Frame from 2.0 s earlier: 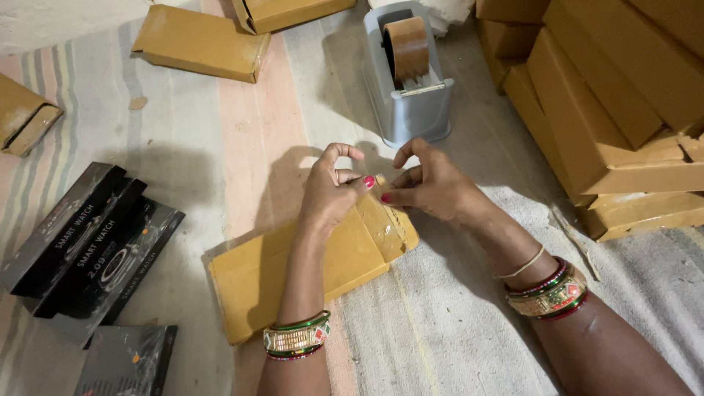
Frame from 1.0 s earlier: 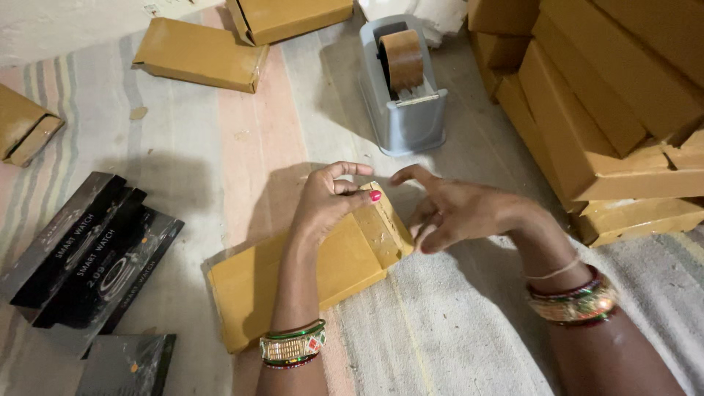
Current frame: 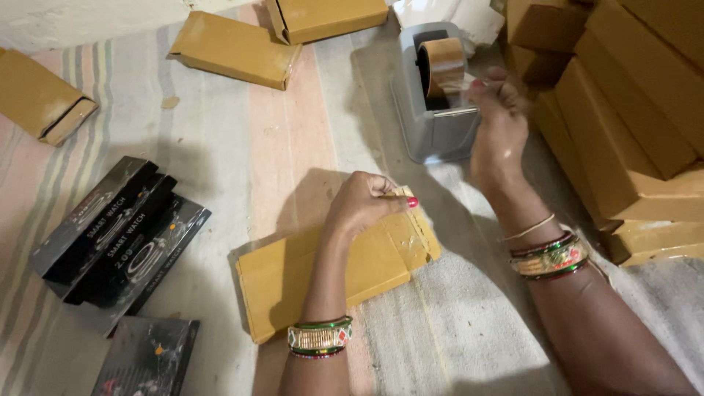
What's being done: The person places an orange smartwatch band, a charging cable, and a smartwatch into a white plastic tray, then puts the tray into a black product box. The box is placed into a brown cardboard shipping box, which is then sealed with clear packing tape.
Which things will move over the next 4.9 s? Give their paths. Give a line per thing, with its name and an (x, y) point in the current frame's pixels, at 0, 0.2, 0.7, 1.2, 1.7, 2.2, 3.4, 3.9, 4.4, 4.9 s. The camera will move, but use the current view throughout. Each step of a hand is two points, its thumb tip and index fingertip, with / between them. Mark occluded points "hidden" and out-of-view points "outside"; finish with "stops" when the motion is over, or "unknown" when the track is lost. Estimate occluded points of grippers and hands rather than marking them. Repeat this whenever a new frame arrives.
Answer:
strip of clear tape: (456, 87) (462, 102) (465, 131) (464, 148) (443, 240) (410, 233) (409, 233) hidden hidden hidden
left hand: (410, 207)/(399, 206) (405, 206)/(400, 201) (404, 208)/(400, 200) (405, 205)/(403, 199) (403, 209)/(401, 200) (401, 200)/(404, 197) stops
right hand: (475, 90)/(473, 93) (475, 117)/(473, 122) (473, 142)/(475, 144) (470, 146)/(480, 144) (446, 236)/(436, 228) (420, 247)/(410, 236) (417, 233)/(409, 182) (422, 214)/(407, 183) (418, 233)/(417, 192) (448, 222)/(429, 193)

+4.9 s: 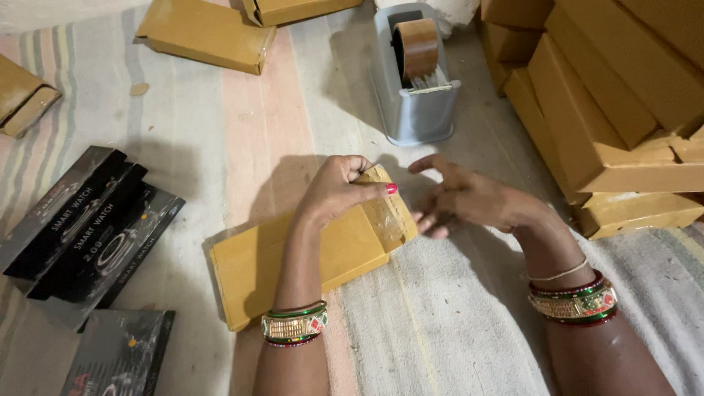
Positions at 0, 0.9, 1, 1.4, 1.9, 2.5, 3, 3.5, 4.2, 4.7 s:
brown cardboard shipping box: (308, 251) (307, 252) (307, 251) (304, 251) (310, 246) (371, 233) (357, 223) (377, 267) (365, 264) (368, 267)
left hand: (385, 192)/(380, 176) (380, 194)/(378, 175) (379, 193)/(378, 174) (377, 199)/(356, 165) (315, 252)/(301, 227) (419, 280)/(398, 232) (391, 176)/(357, 166) (353, 177)/(353, 171) (354, 176)/(356, 169) (319, 160)/(340, 166)
right hand: (424, 200)/(407, 173) (402, 203)/(403, 203) (400, 206)/(403, 209) (411, 187)/(414, 205) (399, 212)/(398, 221) (420, 155)/(409, 156) (453, 125)/(401, 125) (410, 161)/(400, 167) (381, 174)/(374, 175) (386, 163)/(373, 174)

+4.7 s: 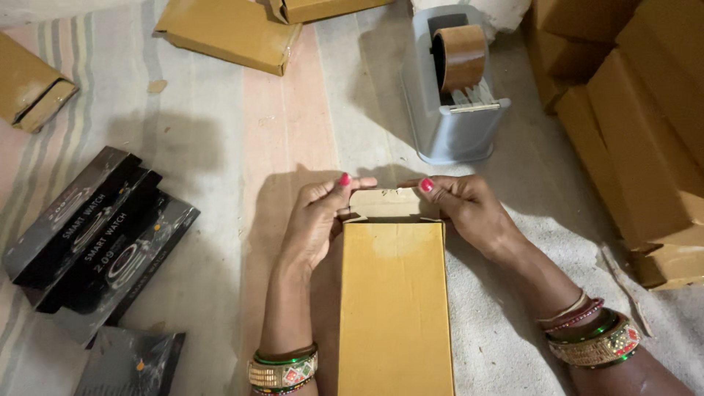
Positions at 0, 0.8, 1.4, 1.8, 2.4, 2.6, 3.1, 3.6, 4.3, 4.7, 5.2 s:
brown cardboard shipping box: (394, 303) (392, 312) (399, 315) (388, 326) (392, 306) (387, 314) (368, 325) (387, 295) (385, 297) (383, 300) (384, 303)
left hand: (346, 180)/(369, 186) (375, 261)/(381, 214) (370, 230)/(391, 208) (361, 269)/(388, 231) (385, 219)/(377, 179) (379, 227)/(385, 199) (333, 236)/(349, 224) (335, 212)/(355, 189) (336, 209)/(357, 184) (330, 226)/(358, 177) (328, 227)/(360, 189)
right hand: (421, 187)/(404, 196) (426, 203)/(405, 215) (431, 223)/(417, 209) (424, 247)/(403, 236) (446, 213)/(443, 192) (430, 229)/(430, 208) (393, 274)/(395, 229) (421, 246)/(461, 195) (454, 223)/(448, 215) (460, 223)/(459, 217) (459, 229)/(461, 223)

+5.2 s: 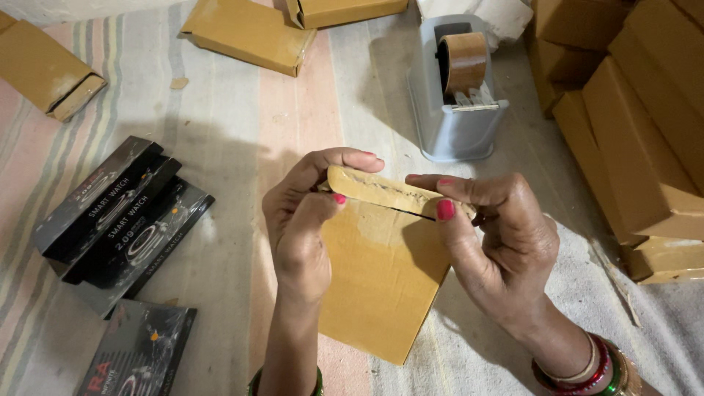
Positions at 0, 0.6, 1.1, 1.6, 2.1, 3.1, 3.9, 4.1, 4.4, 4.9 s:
brown cardboard shipping box: (382, 267) (382, 266) (373, 269) (376, 270) (377, 270) (381, 266) (377, 272) (374, 273) (370, 266) (362, 263)
left hand: (334, 198)/(364, 166) (345, 188)/(361, 158) (328, 188)/(347, 181) (354, 187)/(355, 182) (367, 195)/(367, 184) (396, 193)/(378, 174) (355, 213)/(360, 201) (352, 191)/(356, 201) (388, 214)/(371, 169) (374, 201)/(362, 173)
right hand: (451, 204)/(453, 198) (453, 203)/(454, 196) (407, 238)/(433, 202) (437, 206)/(436, 210) (450, 204)/(434, 192) (463, 209)/(443, 194) (457, 249)/(430, 205) (433, 241)/(423, 217) (436, 208)/(421, 173) (492, 113)/(503, 105)

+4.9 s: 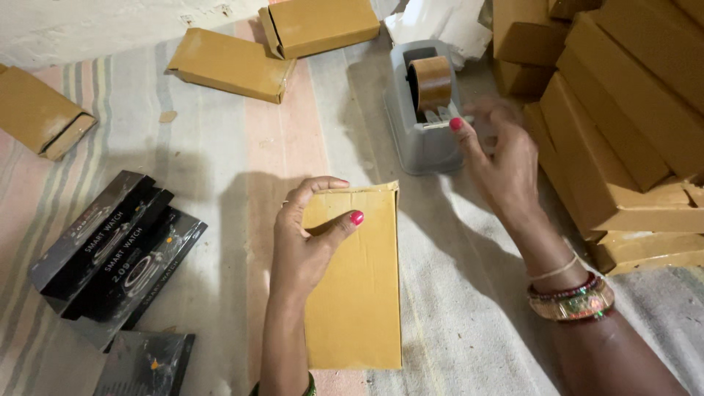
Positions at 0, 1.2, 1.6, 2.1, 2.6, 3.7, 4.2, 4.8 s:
brown cardboard shipping box: (352, 275) (341, 245) (350, 254) (344, 256) (342, 261) (369, 250) (319, 181) (339, 231)
strip of clear tape: hidden (444, 135) (438, 148) (331, 207) (329, 211) (361, 187) hidden hidden
left hand: (359, 217)/(346, 192) (334, 199)/(310, 179) (355, 213)/(327, 188) (351, 218)/(329, 191) (325, 197)/(322, 189) (366, 225)/(346, 192) (324, 206)/(313, 173) (304, 208)/(269, 194)
right hand: (460, 131)/(469, 123) (452, 145)/(451, 148) (466, 148)/(452, 145) (354, 210)/(335, 189) (334, 200)/(379, 108) (378, 171)/(363, 167) (425, 134)/(398, 122) (367, 203)/(389, 163)

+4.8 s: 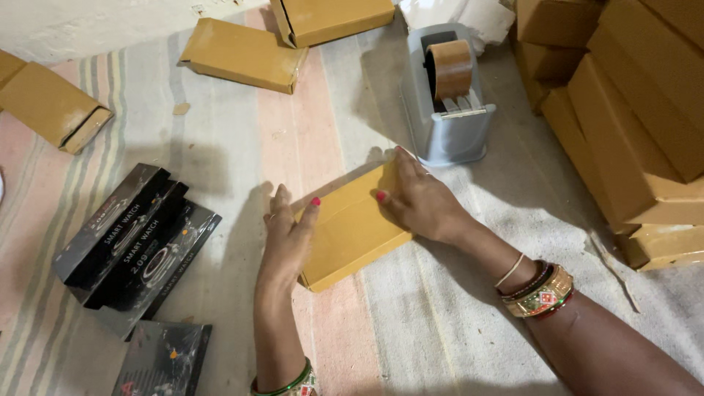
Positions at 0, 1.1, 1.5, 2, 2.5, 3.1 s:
brown cardboard shipping box: (354, 223) (353, 221) (334, 180) (335, 183) (337, 181) (331, 183)
left hand: (317, 200)/(282, 186) (286, 189)/(248, 192) (208, 210)/(232, 202) (288, 185)/(261, 186) (313, 192)/(269, 182) (310, 189)/(275, 184)
right hand: (383, 195)/(406, 152) (406, 190)/(416, 155) (430, 117)/(419, 142) (303, 255)/(297, 196) (351, 175)/(381, 125) (371, 177)/(399, 135)

